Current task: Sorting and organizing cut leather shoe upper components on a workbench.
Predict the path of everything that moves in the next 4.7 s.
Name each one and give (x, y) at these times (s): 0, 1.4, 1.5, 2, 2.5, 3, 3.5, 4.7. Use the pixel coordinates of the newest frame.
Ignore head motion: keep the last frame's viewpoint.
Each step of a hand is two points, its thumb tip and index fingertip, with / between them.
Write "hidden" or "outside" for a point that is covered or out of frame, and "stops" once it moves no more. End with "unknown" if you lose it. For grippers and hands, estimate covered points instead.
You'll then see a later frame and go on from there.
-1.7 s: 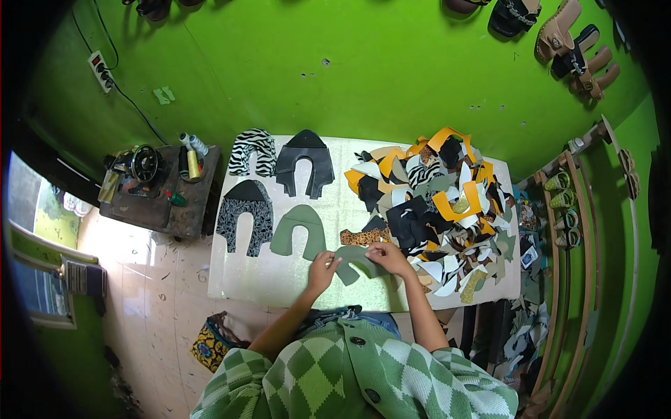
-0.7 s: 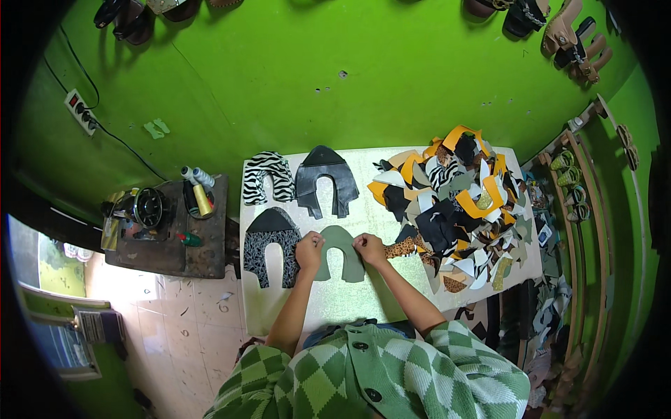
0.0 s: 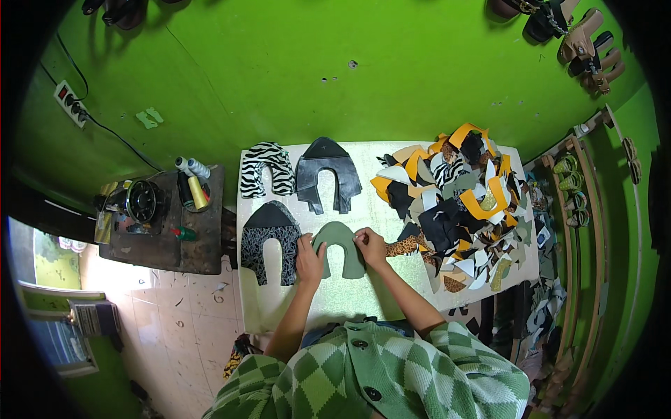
green U-shaped leather upper: (462, 183) (462, 183) (462, 183) (462, 183) (460, 181) (452, 196) (414, 230) (407, 257)
black leather upper: hidden hidden hidden hidden hidden (465, 244) (465, 244) (441, 247)
left hand: (324, 244)/(311, 236) (335, 258)/(323, 236) (334, 257)/(322, 236) (358, 267)/(354, 248) (375, 261)/(372, 249) (398, 230)/(401, 229) (391, 229)/(389, 226) (420, 258)/(429, 244)
right hand: (356, 240)/(359, 237) (337, 252)/(335, 231) (337, 253)/(334, 233) (412, 257)/(415, 240) (441, 197)/(439, 194) (450, 222)/(441, 213) (433, 229)/(429, 225) (426, 230)/(412, 225)

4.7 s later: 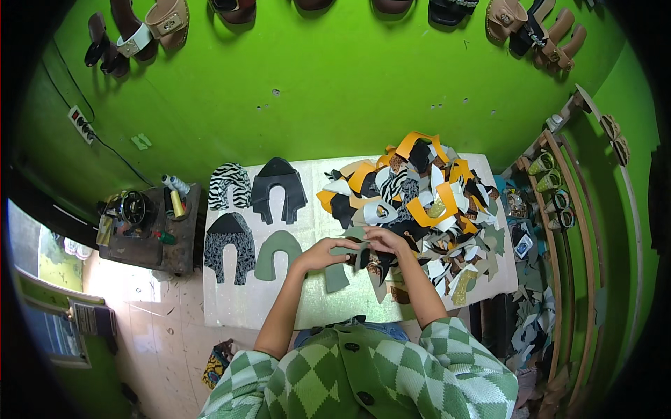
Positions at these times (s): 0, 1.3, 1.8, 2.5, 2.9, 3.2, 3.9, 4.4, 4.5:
green U-shaped leather upper: (338, 262) (339, 288) stops
small green leather toe cap: hidden hidden hidden (343, 282) (340, 272) (337, 269) (342, 270) (339, 276) (339, 276)
black leather upper: (367, 251) (348, 253) (348, 253) (348, 253) (348, 253) (337, 242) (344, 229) stops
left hand: (348, 263)/(360, 250) (331, 286)/(329, 275) (325, 296)/(319, 288) (332, 301)/(335, 289) (326, 279)/(322, 267) (326, 268)/(325, 262) (327, 274)/(328, 271) (327, 282)/(324, 280) (327, 282)/(323, 279)
right hand: (365, 238)/(353, 235) (352, 296)/(356, 292) (363, 300)/(367, 297) (352, 288)/(351, 279) (353, 276)/(352, 270) (349, 269)/(341, 260) (347, 279)/(348, 270) (354, 280)/(357, 278) (354, 280)/(358, 278)

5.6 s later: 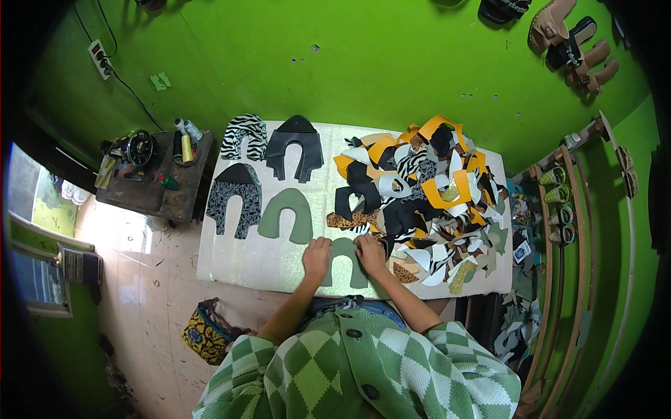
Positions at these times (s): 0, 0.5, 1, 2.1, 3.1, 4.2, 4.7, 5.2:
green U-shaped leather upper: (342, 252) (343, 253) (343, 253) (343, 253) (342, 252) (293, 204) stops
small green leather toe cap: (343, 243) (343, 244) (343, 244) (343, 244) (342, 245) (295, 195) stops
left hand: (330, 251)/(328, 245) (335, 272)/(336, 253) (338, 272)/(335, 252) (339, 271)/(337, 251) (328, 254)/(323, 249) (279, 205)/(278, 202) (278, 208)/(277, 196) (289, 229)/(284, 210)
right hand: (358, 250)/(358, 242) (351, 267)/(345, 251) (354, 265)/(344, 251) (369, 265)/(362, 253) (357, 252)/(360, 252) (309, 210)/(314, 209) (312, 212)/(311, 204) (309, 230)/(308, 214)

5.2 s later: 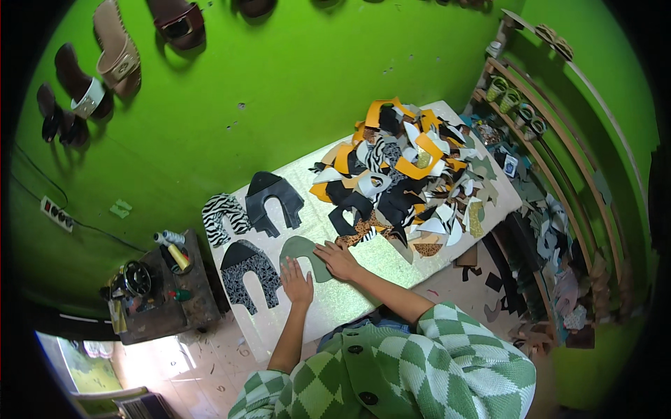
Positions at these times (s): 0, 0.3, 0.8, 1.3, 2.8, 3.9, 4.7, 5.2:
bunch of green leather pieces: (482, 168) (482, 168) (482, 168) (482, 168) (485, 171) (458, 147) (463, 211) (415, 207)
pointed green leather piece: hidden hidden hidden hidden hidden (451, 194) (432, 236) (392, 265)
left hand: (309, 274)/(294, 260) (325, 272)/(312, 258) (415, 250)/(415, 240) (461, 224)/(460, 209) (486, 190)/(481, 186) (457, 193)/(453, 193) (429, 245)/(427, 246) (388, 269)/(387, 269)
right hand: (327, 263)/(317, 251) (392, 257)/(387, 245) (453, 242)/(453, 231) (486, 222)/(487, 208) (492, 165)/(490, 176) (457, 153)/(456, 144) (464, 217)/(466, 205) (418, 211)/(412, 209)

